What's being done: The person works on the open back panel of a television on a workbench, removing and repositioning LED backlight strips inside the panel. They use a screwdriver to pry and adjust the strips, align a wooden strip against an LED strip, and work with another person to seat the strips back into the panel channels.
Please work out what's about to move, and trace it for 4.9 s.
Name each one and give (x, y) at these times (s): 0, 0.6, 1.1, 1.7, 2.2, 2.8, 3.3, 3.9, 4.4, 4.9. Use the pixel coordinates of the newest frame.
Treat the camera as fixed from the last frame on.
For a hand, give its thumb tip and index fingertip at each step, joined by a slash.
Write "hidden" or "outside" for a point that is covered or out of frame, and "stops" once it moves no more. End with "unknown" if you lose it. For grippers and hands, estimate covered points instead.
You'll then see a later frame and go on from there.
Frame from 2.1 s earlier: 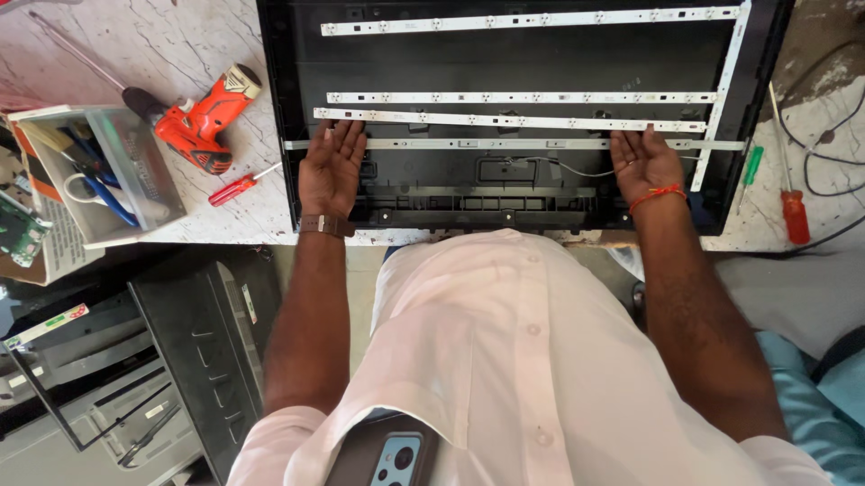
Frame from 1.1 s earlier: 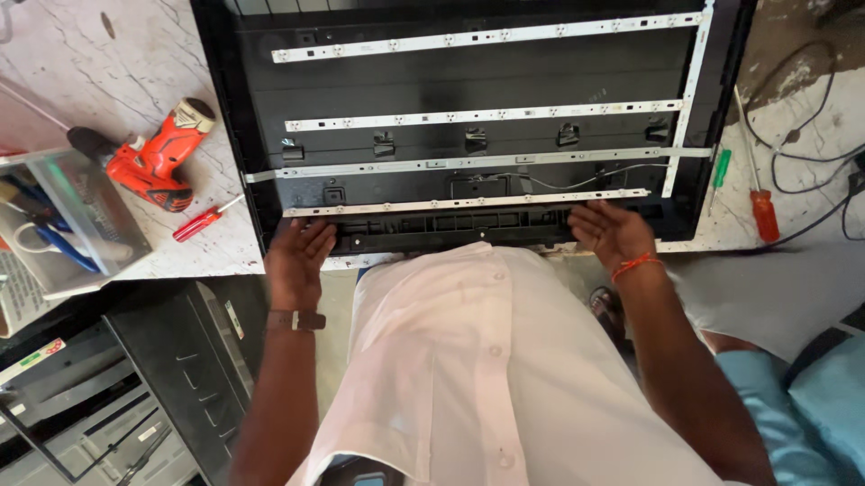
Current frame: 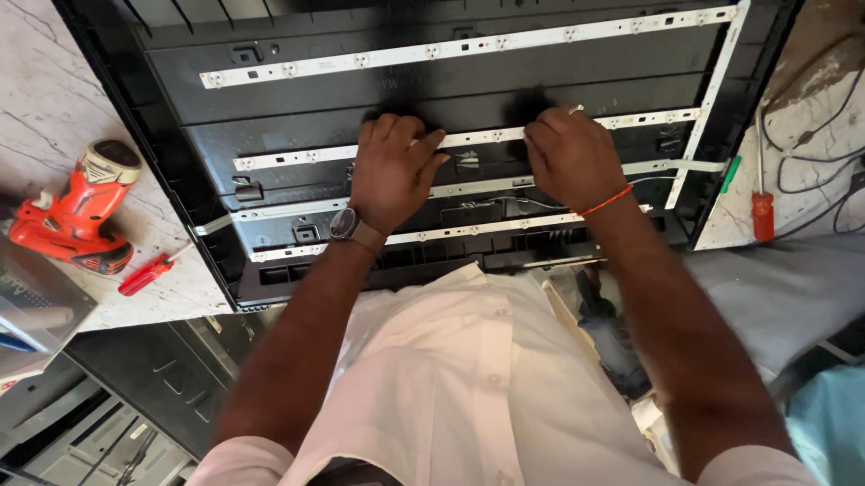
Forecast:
white LED strip with yellow backing: (470, 138) (466, 131) (464, 128) (462, 124) (462, 124) (464, 123) (461, 122) (463, 118) (470, 112) (469, 110)
left hand: (444, 160)/(442, 135) (450, 142)/(449, 131) (471, 150)/(478, 115) (499, 130)/(498, 116) (501, 127)/(499, 115) (507, 136)/(497, 106) (505, 123)/(505, 103) (499, 115)/(505, 98) (499, 115)/(512, 93) (489, 128)/(523, 105)
right hand: (531, 142)/(532, 139) (533, 136)/(532, 131) (531, 133)/(541, 130) (535, 126)/(541, 118) (525, 126)/(535, 112) (529, 120)/(535, 107) (532, 119)/(537, 108) (541, 117)/(541, 100) (648, 166)/(660, 158) (679, 190)/(689, 189)

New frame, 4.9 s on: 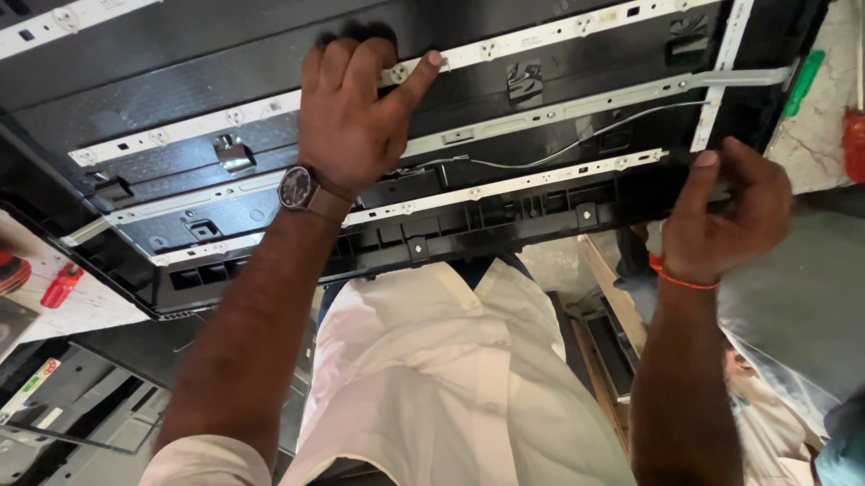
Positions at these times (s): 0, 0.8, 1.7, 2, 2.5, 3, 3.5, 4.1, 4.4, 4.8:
white LED strip with yellow backing: (400, 72) (378, 86) (365, 80) (360, 75) (365, 73) stops
small green-handled screwdriver: (799, 94) (783, 90) (475, 131) (472, 125) (467, 125) (466, 126) (467, 127) outside outside outside
left hand: (396, 100)/(430, 61) (399, 99)/(425, 70) (407, 88)/(405, 50) (403, 86)/(406, 40) (415, 80)/(409, 44) (423, 76)/(415, 50) (425, 76)/(417, 49) (425, 69)/(417, 43) stops
right hand: (708, 153)/(724, 152) (785, 106)/(802, 98) (469, 117)/(472, 99) (465, 105)/(462, 90) (460, 102)/(453, 89) (462, 103)/(451, 89) (453, 107)/(451, 88) outside outside outside

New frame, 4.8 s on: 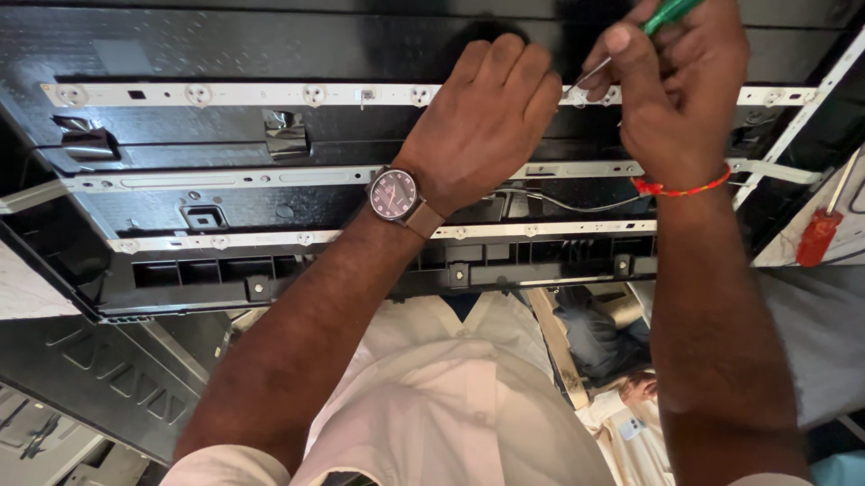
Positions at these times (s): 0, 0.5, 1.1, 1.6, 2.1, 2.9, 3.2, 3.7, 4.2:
white LED strip with yellow backing: (462, 94) (462, 94) (465, 95) (465, 95) (465, 95) (466, 96) (452, 99) (434, 101) (432, 98)
small green-handled screwdriver: (646, 28) (633, 18) (715, 67) (610, 178) (607, 177) (593, 206) (637, 242) (459, 42) (435, 51)
left hand: (535, 111)/(541, 84) (535, 110)/(541, 83) (535, 112)/(546, 77) (533, 117)/(542, 79) (536, 115)/(543, 78) (540, 125)/(556, 84) (516, 137)/(535, 75) (363, 122)/(349, 83) (356, 117)/(345, 81)
right hand: (620, 30)/(640, 31) (599, 10)/(610, 28) (660, 69)/(689, 69) (584, 140)/(601, 149) (578, 133)/(592, 134) (575, 152)/(580, 157) (586, 191)/(606, 183) (399, 67)/(423, 41) (393, 73)/(408, 58)

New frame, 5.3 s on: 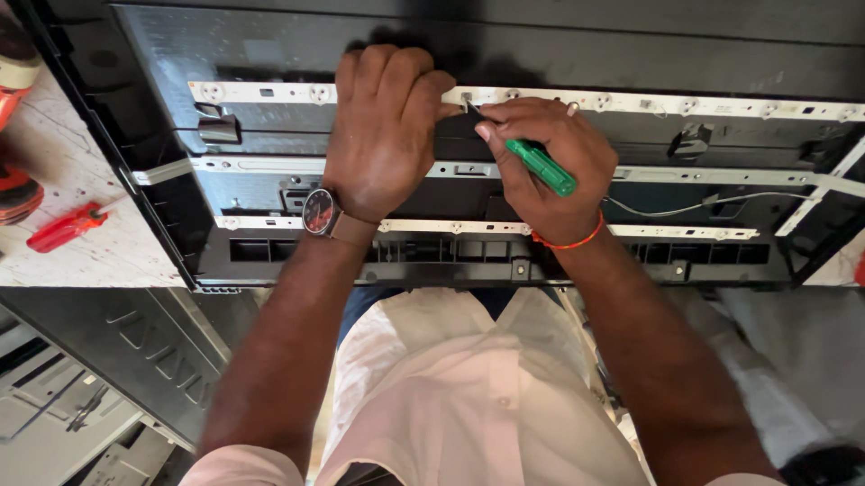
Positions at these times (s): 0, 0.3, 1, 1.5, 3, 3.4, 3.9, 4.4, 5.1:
white LED strip with yellow backing: (532, 99) (533, 98) (530, 85) (527, 85) (526, 83) (522, 87) (525, 91) (546, 112) (538, 123)
small green-handled screwdriver: (523, 150) (516, 165) (487, 175) (499, 164) (504, 165) (493, 172) (592, 92) (638, 200) (846, 173)
left hand: (451, 111)/(449, 77) (451, 112)/(449, 77) (440, 99)/(438, 71) (440, 96)/(433, 73) (442, 100)/(443, 62) (438, 105)/(434, 74) (443, 103)/(441, 73) (445, 128)/(442, 114) (437, 137)/(432, 114)
right hand: (484, 126)/(505, 129) (485, 137)/(487, 126) (473, 127)/(471, 118) (469, 113)/(482, 110) (466, 110)/(489, 116) (461, 109)/(488, 116) (506, 73)/(529, 65) (583, 163)/(579, 139) outside

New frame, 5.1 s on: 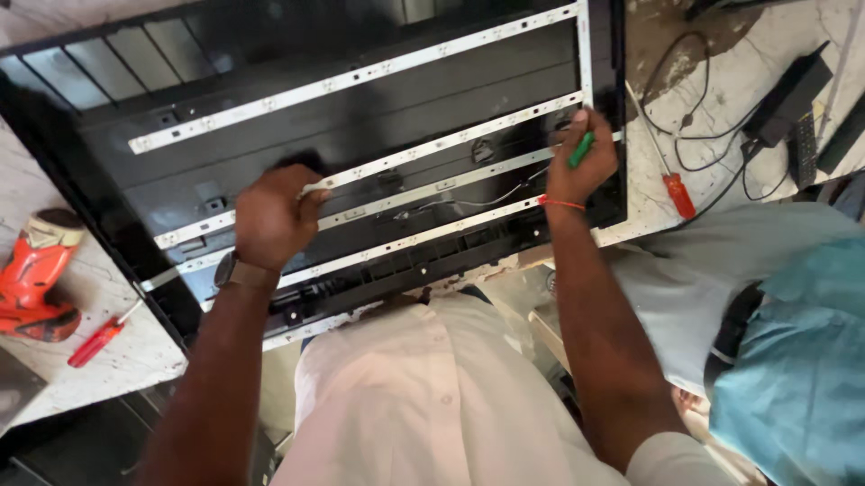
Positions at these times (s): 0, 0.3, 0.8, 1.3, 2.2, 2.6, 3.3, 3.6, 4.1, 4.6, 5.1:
white LED strip with yellow backing: (378, 166) (372, 154) (385, 181) (374, 198) (337, 216) (394, 303) (388, 471) (460, 476) outside outside (471, 455)
small green-handled screwdriver: (585, 142) (578, 124) (582, 120) (579, 132) (515, 187) hidden hidden hidden hidden hidden hidden
left hand: (325, 189)/(317, 178) (306, 182)/(298, 175) (319, 211)/(316, 202) (287, 248)/(274, 239) (305, 420)/(289, 406) (278, 453)/(272, 440) outside outside outside outside outside
right hand: (578, 113)/(580, 110) (572, 111)/(584, 97) (577, 106)/(585, 96) (579, 122)/(585, 114) (516, 196)/(527, 176) (475, 344)/(430, 309) (366, 445)/(355, 413) (425, 461)/(425, 433) outside/(448, 462) outside/(442, 476) (443, 459)/(430, 436)

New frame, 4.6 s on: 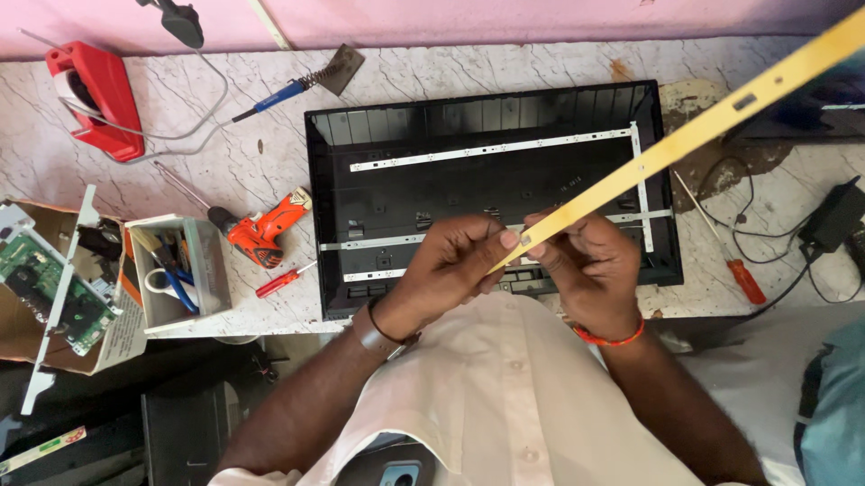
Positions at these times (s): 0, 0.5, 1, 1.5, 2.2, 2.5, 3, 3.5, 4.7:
white LED strip with yellow backing: (557, 220) (554, 207) (546, 197) (550, 207) (547, 206) (547, 204) (533, 194) (547, 204) (559, 216)
left hand: (507, 238)/(506, 266) (515, 234)/(514, 255) (512, 230)/(511, 249) (515, 235)/(510, 256) (506, 238)/(512, 247) (512, 249)/(510, 227) (499, 239)/(504, 209) (501, 238)/(518, 217) (503, 251)/(496, 243)
right hand: (534, 247)/(536, 221) (534, 236)/(529, 219) (534, 228)/(522, 216) (530, 229)/(526, 225) (531, 237)/(523, 221) (531, 227)/(535, 217) (517, 223)/(526, 212) (523, 225)/(530, 215) (533, 232)/(541, 224)

